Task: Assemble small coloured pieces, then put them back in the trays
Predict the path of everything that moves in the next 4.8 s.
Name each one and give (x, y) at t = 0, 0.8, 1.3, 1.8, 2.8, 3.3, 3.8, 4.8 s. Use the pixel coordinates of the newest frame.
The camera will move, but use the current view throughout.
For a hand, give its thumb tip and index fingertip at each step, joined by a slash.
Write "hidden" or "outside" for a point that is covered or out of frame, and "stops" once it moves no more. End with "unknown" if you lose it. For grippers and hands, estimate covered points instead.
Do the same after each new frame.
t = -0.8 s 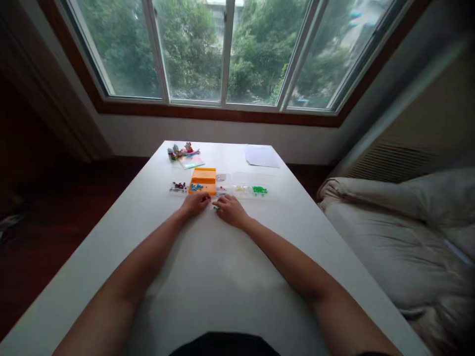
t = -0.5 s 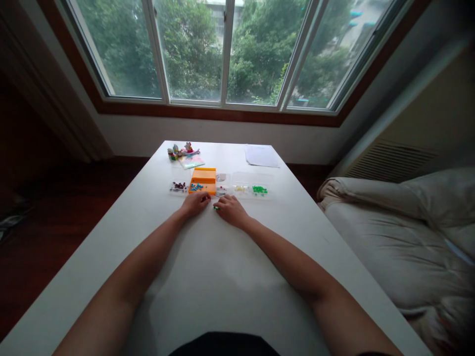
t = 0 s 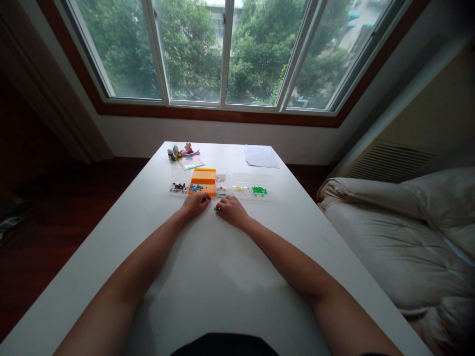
small green bead: (216, 209) (209, 215) (205, 220) (205, 221) hidden hidden hidden hidden
right hand: (217, 212)/(217, 209) (219, 212)/(216, 211) (219, 213)/(214, 212) (207, 222)/(203, 220) (221, 203)/(219, 204) (263, 183)/(261, 184) (233, 202)/(229, 203) (234, 204)/(230, 204)

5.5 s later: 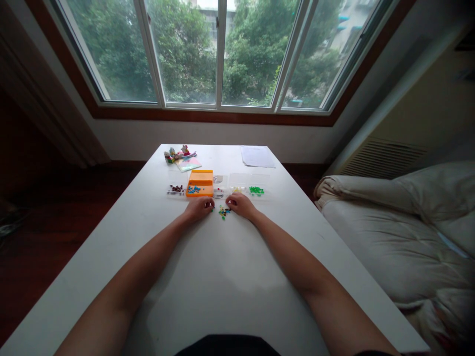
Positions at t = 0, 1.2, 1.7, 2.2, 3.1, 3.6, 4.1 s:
left hand: (212, 208)/(214, 207) (198, 192)/(197, 193) (208, 201)/(210, 201) (216, 210)/(221, 206) (215, 209)/(222, 206) (211, 204)/(213, 204) (210, 204)/(211, 204)
right hand: (229, 204)/(227, 204) (215, 213)/(213, 213) (235, 192)/(233, 192) (247, 187)/(246, 187) (231, 208)/(229, 208) (232, 210)/(230, 210) (229, 212)/(229, 211)

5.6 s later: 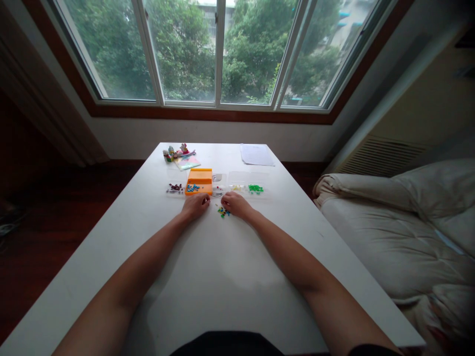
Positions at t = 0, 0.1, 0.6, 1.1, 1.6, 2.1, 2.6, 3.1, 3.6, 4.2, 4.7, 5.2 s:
right hand: (225, 204)/(223, 206) (225, 205)/(224, 205) (243, 185)/(240, 182) (222, 207)/(221, 208) (219, 210)/(219, 211) (232, 196)/(230, 195) (236, 195)/(232, 195) (233, 197)/(230, 195) (233, 196)/(230, 194) (233, 196)/(231, 194) (230, 202)/(226, 202) (227, 203)/(225, 204)

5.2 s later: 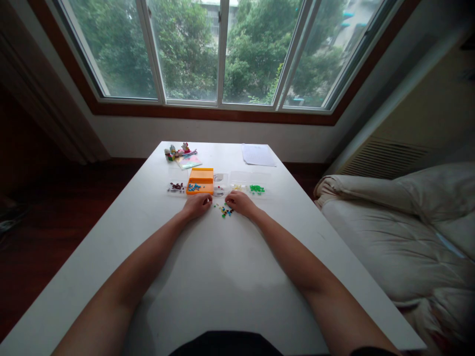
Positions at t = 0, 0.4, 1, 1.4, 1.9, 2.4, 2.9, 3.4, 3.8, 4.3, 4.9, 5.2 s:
left hand: (210, 203)/(211, 203) (210, 202)/(211, 203) (210, 203)/(211, 203) (215, 205)/(218, 203) (220, 208)/(222, 207) (212, 203)/(213, 203) (211, 202)/(212, 203) (211, 204)/(214, 203) (212, 204)/(214, 203) (217, 208)/(222, 207) (224, 210)/(226, 210) (222, 206)/(224, 206)
right hand: (228, 203)/(226, 203) (226, 203)/(224, 205) (225, 203)/(223, 204) (240, 187)/(237, 187) (255, 183)/(251, 181) (221, 208)/(218, 206) (219, 206)/(219, 207) (241, 184)/(239, 183) (245, 184)/(241, 182) (231, 207)/(231, 207) (234, 197)/(234, 200) (234, 197)/(234, 199)

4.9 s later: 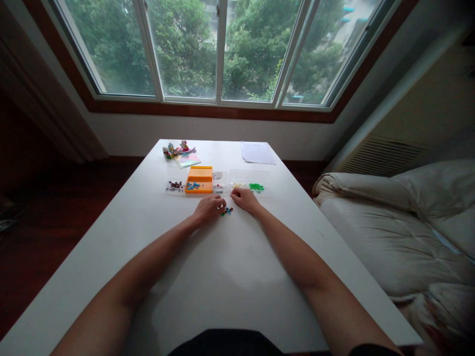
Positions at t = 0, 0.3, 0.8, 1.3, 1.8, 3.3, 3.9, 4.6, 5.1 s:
left hand: (223, 209)/(225, 209) (221, 204)/(223, 204) (205, 190)/(206, 188) (195, 183)/(194, 180) (218, 202)/(225, 203) (216, 205)/(218, 206) (200, 186)/(200, 186) (173, 176)/(173, 176) (187, 181)/(190, 179)

